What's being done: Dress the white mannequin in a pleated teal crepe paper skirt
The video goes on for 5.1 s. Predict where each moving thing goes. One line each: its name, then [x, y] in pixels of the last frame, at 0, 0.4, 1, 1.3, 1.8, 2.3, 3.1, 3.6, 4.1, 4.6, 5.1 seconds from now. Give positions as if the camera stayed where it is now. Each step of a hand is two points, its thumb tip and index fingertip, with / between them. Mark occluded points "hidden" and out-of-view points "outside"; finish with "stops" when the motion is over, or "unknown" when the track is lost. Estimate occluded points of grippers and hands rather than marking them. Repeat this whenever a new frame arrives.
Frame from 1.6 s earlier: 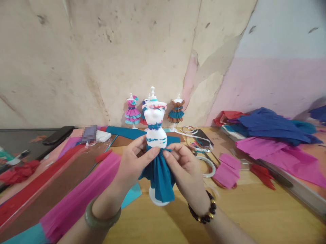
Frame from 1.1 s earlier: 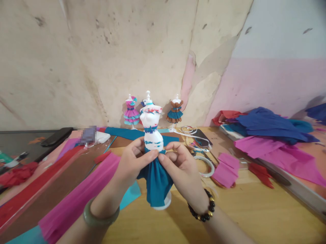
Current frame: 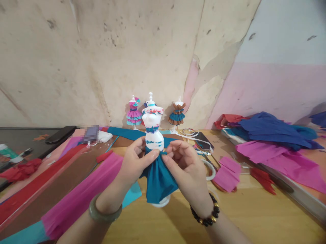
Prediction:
white mannequin with pleated teal paper skirt: [155, 146] [158, 147] [156, 146] [157, 147] [159, 148] [160, 147] [165, 153] [176, 149] [194, 137] [188, 138] [188, 138]
left hand: [160, 149]/[156, 140] [163, 154]/[160, 140] [163, 151]/[158, 138] [163, 152]/[158, 139] [164, 152]/[161, 139] [164, 153]/[162, 140] [168, 161]/[161, 146] [159, 144]/[158, 143] [163, 153]/[154, 141] [162, 151]/[154, 139] [159, 148]/[153, 137]
right hand: [164, 155]/[170, 146] [166, 153]/[172, 144] [166, 155]/[172, 144] [165, 154]/[173, 141] [165, 153]/[172, 140] [167, 151]/[168, 141] [165, 151]/[164, 145] [180, 141]/[175, 139] [194, 132]/[194, 132] [189, 135]/[189, 132] [189, 136]/[189, 132]

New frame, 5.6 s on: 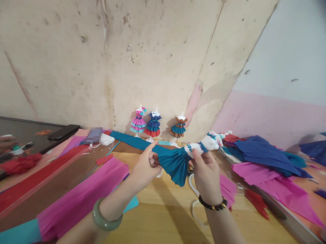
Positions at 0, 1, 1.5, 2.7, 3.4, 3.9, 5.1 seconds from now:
white mannequin with pleated teal paper skirt: [191, 151] [206, 166] [181, 160] [177, 160] [173, 162] [159, 146] [154, 144]
left hand: [165, 168]/[158, 141] [177, 170]/[177, 166] [173, 169]/[171, 159] [171, 168]/[174, 161] [169, 166]/[171, 155] [158, 149]/[157, 141] [156, 146]/[152, 142]
right hand: [194, 149]/[192, 145] [209, 154]/[194, 149] [183, 154]/[183, 150] [176, 156]/[180, 154] [173, 158]/[173, 154] [173, 162]/[175, 149] [156, 177]/[154, 168]

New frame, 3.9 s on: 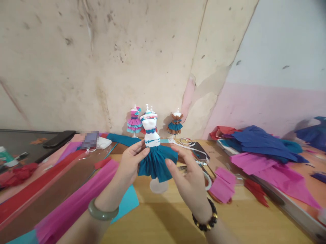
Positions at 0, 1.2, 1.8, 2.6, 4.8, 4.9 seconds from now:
left hand: [153, 149]/[152, 140] [149, 145]/[146, 142] [151, 148]/[148, 145] [151, 147]/[150, 141] [166, 177]/[180, 171] [166, 177]/[178, 173]
right hand: [168, 160]/[170, 147] [152, 176]/[149, 168] [150, 180]/[146, 180] [167, 163]/[167, 147] unknown

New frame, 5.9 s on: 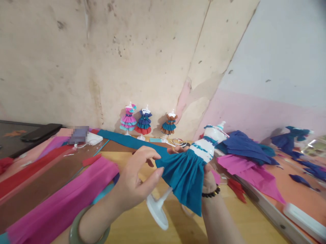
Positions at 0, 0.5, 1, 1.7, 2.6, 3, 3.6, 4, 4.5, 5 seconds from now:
white mannequin with pleated teal paper skirt: [198, 156] [196, 155] [195, 155] [195, 154] [188, 156] [186, 155] [179, 151] [179, 147] stops
left hand: [157, 169]/[162, 162] [153, 164]/[166, 159] [155, 165]/[166, 160] [160, 169]/[162, 174] [165, 169]/[160, 167] [162, 164]/[155, 170] [156, 160]/[149, 175] [156, 160]/[153, 165] [153, 164]/[156, 167] [154, 166]/[164, 166]
right hand: [209, 166]/[187, 151] [206, 166]/[184, 150] [205, 163]/[184, 150] [203, 162]/[184, 149] [194, 167]/[175, 151] [191, 166]/[173, 151] [183, 158]/[169, 149] [177, 154]/[171, 147] [175, 151]/[169, 147] [176, 147]/[170, 150]

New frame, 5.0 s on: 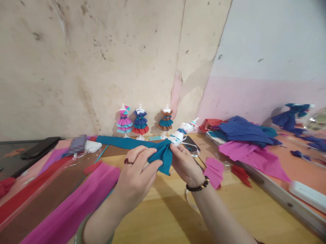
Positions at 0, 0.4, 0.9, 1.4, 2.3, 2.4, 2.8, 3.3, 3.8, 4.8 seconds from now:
white mannequin with pleated teal paper skirt: [173, 142] [173, 141] [175, 139] [165, 146] [174, 141] [175, 141] [175, 140] [174, 140] [173, 142] [179, 162]
left hand: [150, 166]/[160, 164] [151, 167]/[160, 168] [148, 167]/[157, 168] [150, 159]/[151, 166] [147, 161]/[150, 164] [146, 161]/[150, 162] [151, 163]/[153, 169] [152, 165]/[154, 170] [149, 164]/[151, 155] [148, 200]/[149, 176]
right hand: [170, 144]/[166, 147] [171, 144]/[166, 147] [172, 143]/[168, 147] [159, 153]/[159, 149] [170, 146]/[168, 145] [171, 145]/[169, 146] [172, 144]/[168, 147] [171, 145]/[169, 147] [168, 147]/[167, 145] [185, 173]/[168, 158]

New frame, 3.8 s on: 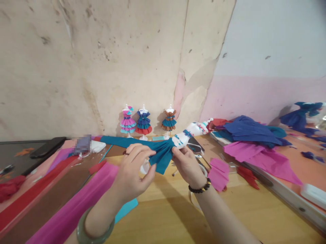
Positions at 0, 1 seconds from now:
white mannequin with pleated teal paper skirt: [177, 142] [183, 162]
left hand: [154, 164]/[155, 155] [152, 200]/[153, 176]
right hand: [173, 148]/[171, 145] [190, 174]/[172, 158]

